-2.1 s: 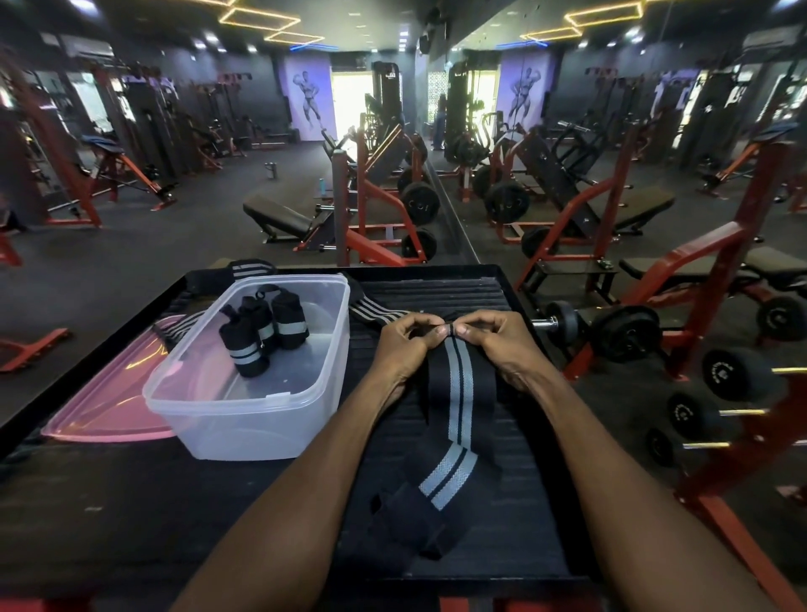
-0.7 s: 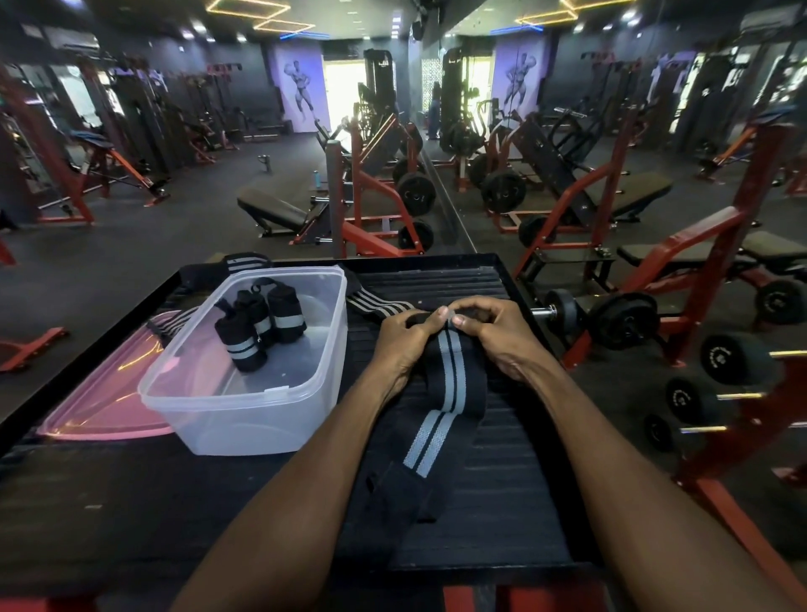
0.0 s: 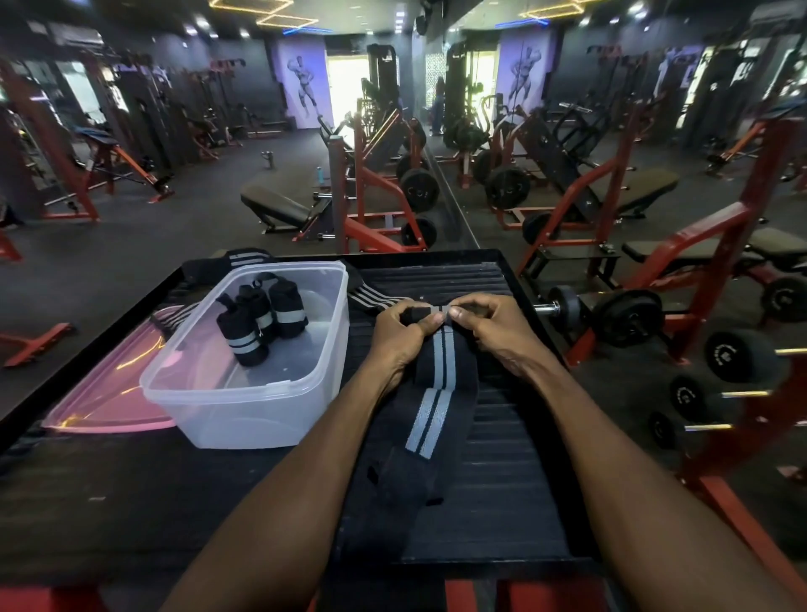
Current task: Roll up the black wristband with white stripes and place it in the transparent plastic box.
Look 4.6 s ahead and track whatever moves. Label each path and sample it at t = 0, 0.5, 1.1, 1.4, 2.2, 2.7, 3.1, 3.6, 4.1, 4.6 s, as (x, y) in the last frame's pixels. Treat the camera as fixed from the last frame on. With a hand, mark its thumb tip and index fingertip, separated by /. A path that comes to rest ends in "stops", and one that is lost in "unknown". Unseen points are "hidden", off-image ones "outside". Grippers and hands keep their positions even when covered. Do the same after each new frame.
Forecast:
black wristband with two pale stripes: (440, 385) (440, 379) (454, 376) (449, 371) (445, 360) (445, 346) (447, 328) (447, 317) (450, 316) (452, 309)
left hand: (445, 316)/(436, 312) (443, 314)/(441, 312) (444, 310)/(443, 312) (442, 322)/(440, 307) (442, 318)/(437, 308) (442, 319)/(438, 306) (440, 313)/(438, 306) (447, 311)/(439, 308) (450, 310)/(446, 305) (455, 319)/(446, 298)

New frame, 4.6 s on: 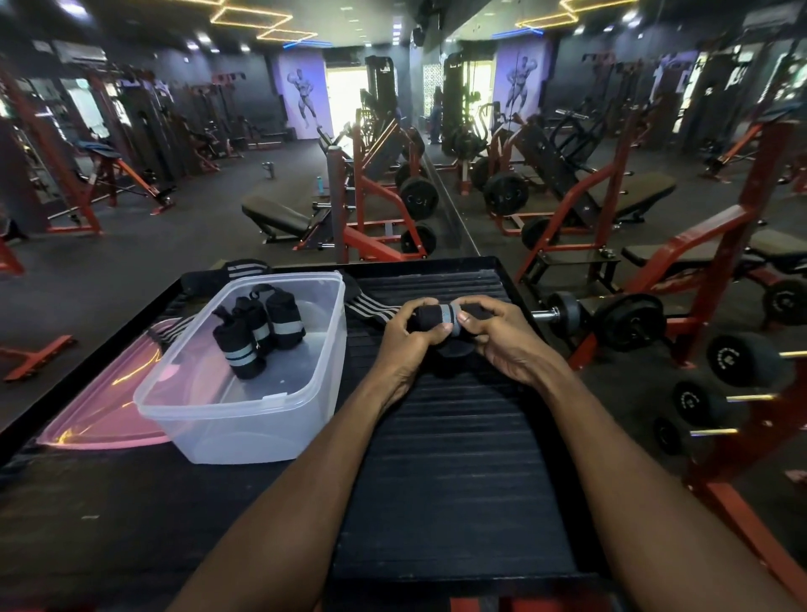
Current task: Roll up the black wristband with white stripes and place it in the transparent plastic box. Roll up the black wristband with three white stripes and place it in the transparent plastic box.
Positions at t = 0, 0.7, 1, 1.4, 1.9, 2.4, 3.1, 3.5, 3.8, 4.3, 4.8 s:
black wristband with two pale stripes: (449, 319) (468, 309) (455, 308) (366, 269) (271, 293) (271, 329) (276, 336) stops
black wristband with several white stripes: (368, 307) (368, 307) (368, 307) (368, 307) (368, 307) (368, 307) (368, 307) (367, 297) (366, 290) (364, 278) (368, 276)
black wristband with several white stripes: (170, 329) (170, 329) (170, 329) (170, 329) (170, 329) (170, 329) (170, 329) (170, 329) (170, 329) (201, 307) (193, 279)
left hand: (453, 328)/(443, 307) (455, 308)/(421, 303) (433, 301)/(404, 275) (366, 264)/(326, 227) (244, 262)/(236, 264) (194, 278)/(203, 290) (222, 262)/(235, 271) (307, 276)/(310, 284) (255, 255)/(266, 261) (244, 324)/(243, 322) (188, 286)/(188, 277)
right hand: (457, 319)/(450, 308) (461, 316)/(462, 298) (437, 330)/(450, 295) (348, 300)/(350, 249) (261, 318)/(267, 306) (261, 345)/(266, 321) (354, 264)/(354, 272) (357, 342)/(374, 322) (387, 312)/(401, 317) (367, 254)/(360, 276) (372, 256)/(360, 266)

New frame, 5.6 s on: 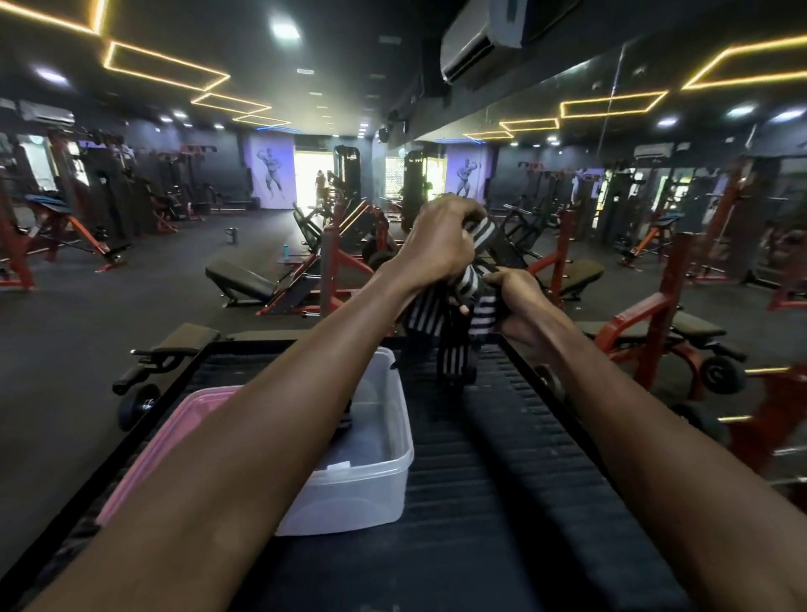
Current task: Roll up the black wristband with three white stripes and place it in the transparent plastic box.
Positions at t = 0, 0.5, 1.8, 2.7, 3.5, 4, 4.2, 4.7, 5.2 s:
black wristband with several white stripes: (477, 315) (532, 362) (597, 311) (564, 477) (570, 476) (556, 473) (556, 471) (548, 467) (550, 467)
black wristband with several white stripes: (441, 290) (503, 379) (462, 478) stops
left hand: (454, 235)/(478, 211) (498, 347)/(499, 334) (532, 327)/(521, 327) (575, 414)/(557, 449) (509, 373)/(507, 380) (491, 375)/(497, 394) (490, 374)/(489, 382) (477, 380)/(475, 380) (471, 380)/(471, 382)
right hand: (487, 284)/(475, 293) (536, 331)/(518, 335) (614, 329)/(592, 338) (539, 377)/(545, 376) (517, 379)/(518, 387) (497, 388)/(501, 392) (491, 382)/(493, 386) (489, 379)/(484, 379) (490, 384)/(486, 373)

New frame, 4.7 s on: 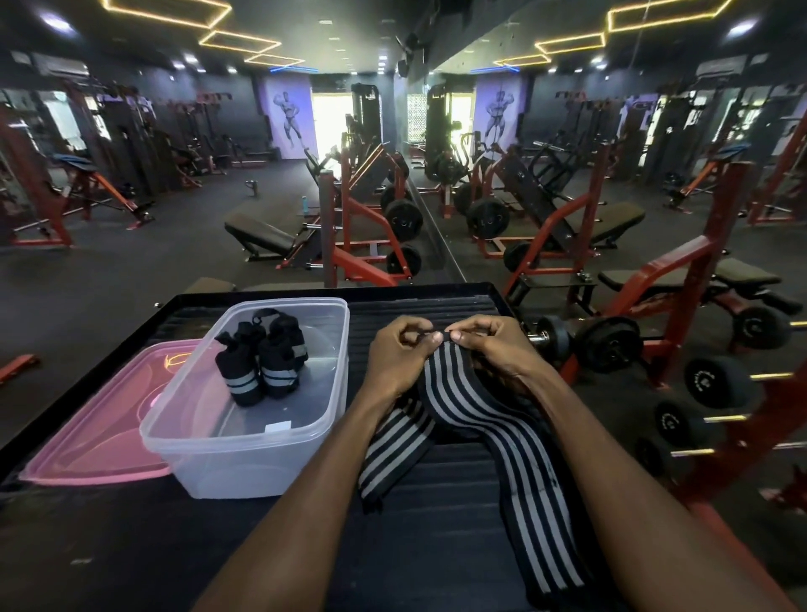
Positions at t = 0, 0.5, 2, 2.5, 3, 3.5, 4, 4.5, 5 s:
black wristband with several white stripes: (507, 435) (509, 435) (504, 432) (487, 437) (479, 433) (474, 422) (473, 417) (468, 414) (455, 410)
left hand: (437, 336)/(434, 336) (431, 335)/(431, 338) (435, 334)/(438, 330) (431, 327)/(438, 322) (436, 325)/(438, 324) (437, 328)/(441, 321) stops

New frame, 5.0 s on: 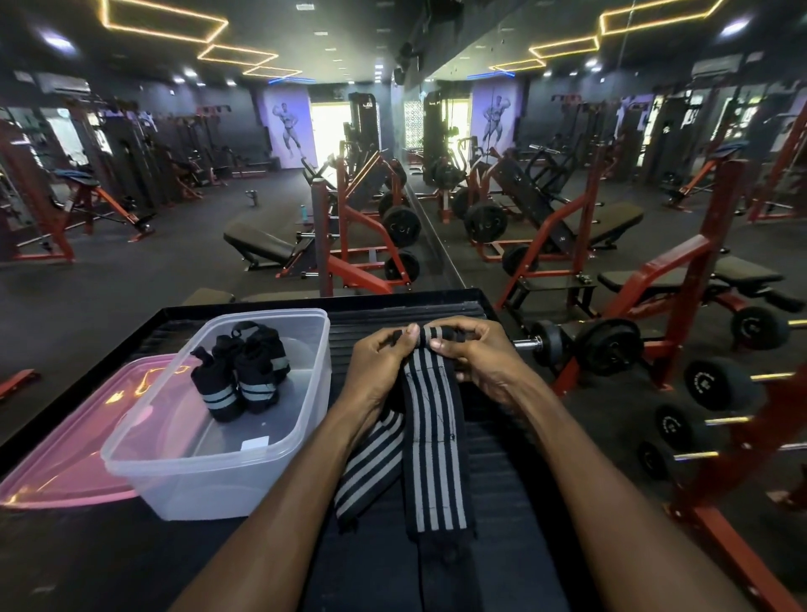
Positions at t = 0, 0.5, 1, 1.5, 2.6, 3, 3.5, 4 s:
black wristband with several white stripes: (434, 423) (427, 413) (419, 402) (423, 393) (421, 380) (422, 378) (430, 367) (426, 354)
right hand: (428, 343)/(425, 332) (430, 340)/(425, 331) (428, 340)/(424, 333) (430, 344)/(427, 330) (435, 326)/(423, 329) (433, 339)/(426, 332) stops

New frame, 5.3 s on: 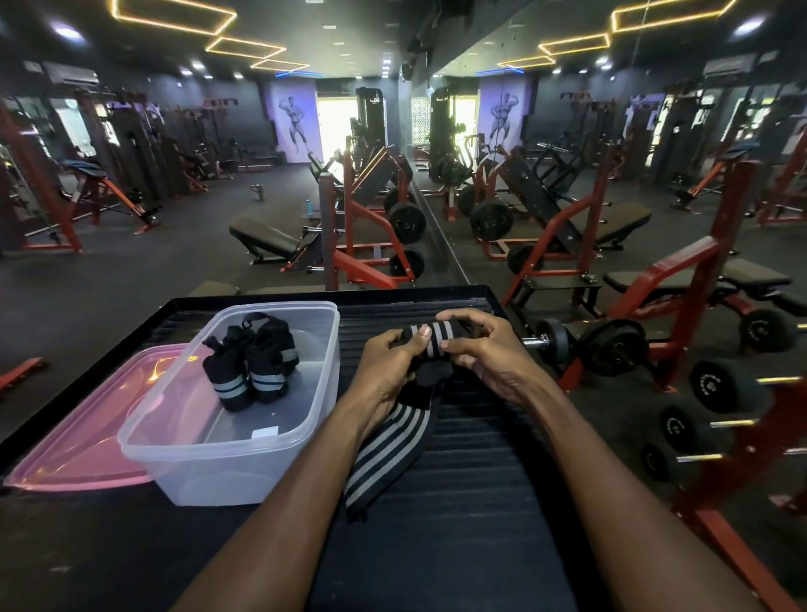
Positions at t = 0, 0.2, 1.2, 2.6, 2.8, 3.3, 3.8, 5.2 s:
black wristband with several white stripes: (432, 341) (429, 343) (437, 344) hidden (508, 370) hidden hidden hidden
black wristband with several white stripes: (390, 445) (390, 445) (390, 445) (428, 393) (434, 390) (444, 367) (432, 387) (450, 401)
left hand: (430, 334)/(431, 334) (428, 348)/(426, 325) (424, 343)/(415, 325) (391, 319)/(404, 332) (401, 310)/(409, 319) (453, 342)/(455, 366) (380, 354)/(403, 340) (426, 323)/(425, 309)
right hand: (441, 350)/(437, 322) (438, 340)/(435, 324) (430, 360)/(430, 342) (444, 332)/(450, 321) (401, 355)/(414, 324) (482, 311)/(479, 302) (446, 336)/(454, 365) (425, 379)/(416, 358)

